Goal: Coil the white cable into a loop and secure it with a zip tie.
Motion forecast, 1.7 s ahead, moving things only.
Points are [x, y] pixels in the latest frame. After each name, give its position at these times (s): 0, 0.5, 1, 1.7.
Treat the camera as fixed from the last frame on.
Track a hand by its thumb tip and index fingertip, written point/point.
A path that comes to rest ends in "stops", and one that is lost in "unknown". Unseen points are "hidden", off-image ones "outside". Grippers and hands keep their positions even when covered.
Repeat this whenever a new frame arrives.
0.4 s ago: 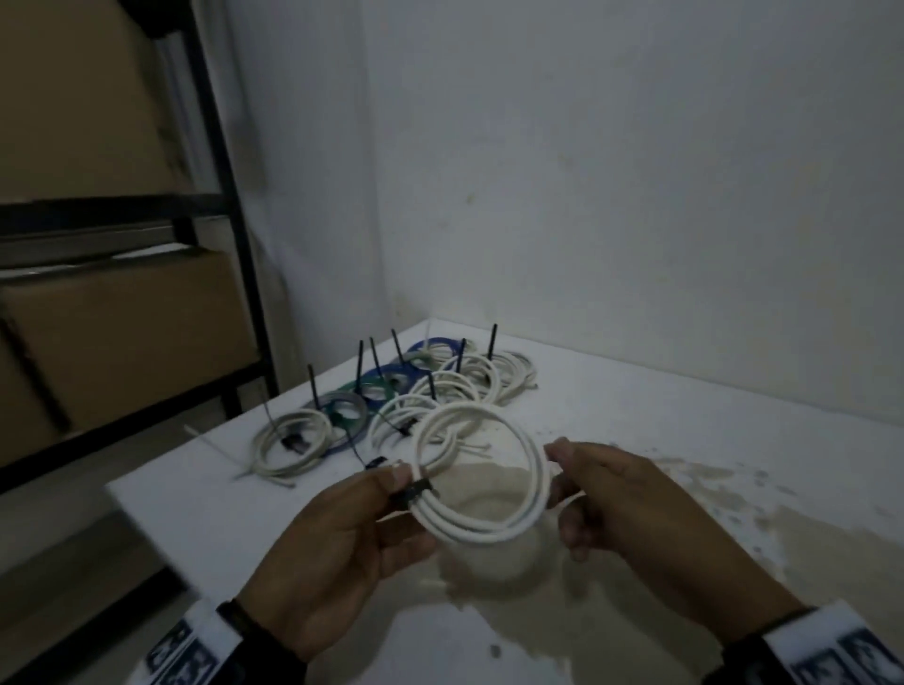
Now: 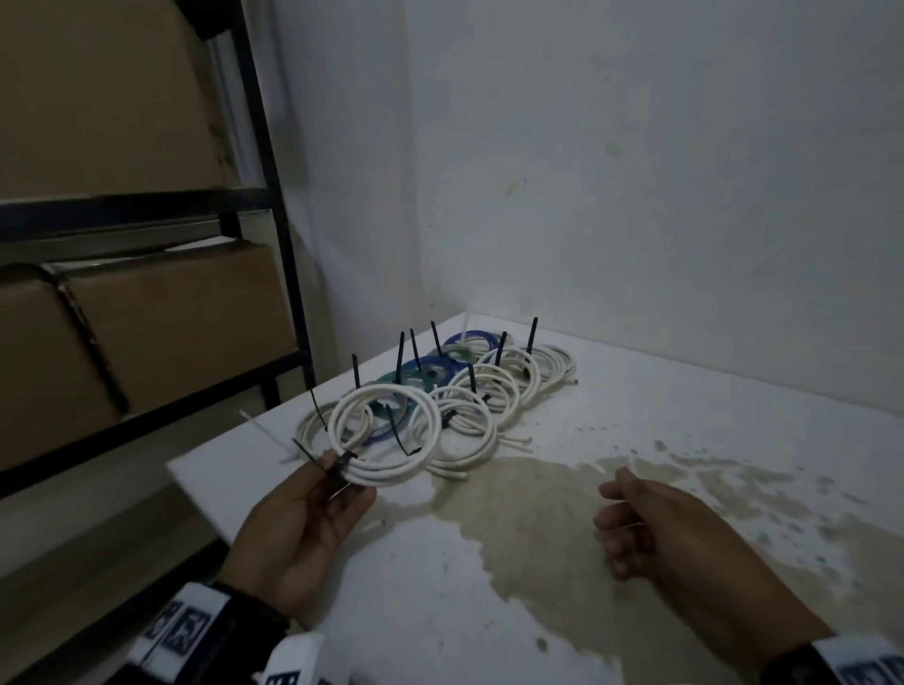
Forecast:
coiled white cable with black zip tie: [384, 435] [395, 457] [410, 456] [410, 460]
left hand: [343, 454]/[356, 451] [353, 469]/[379, 451] [365, 474]/[374, 474] [336, 454]/[338, 454]

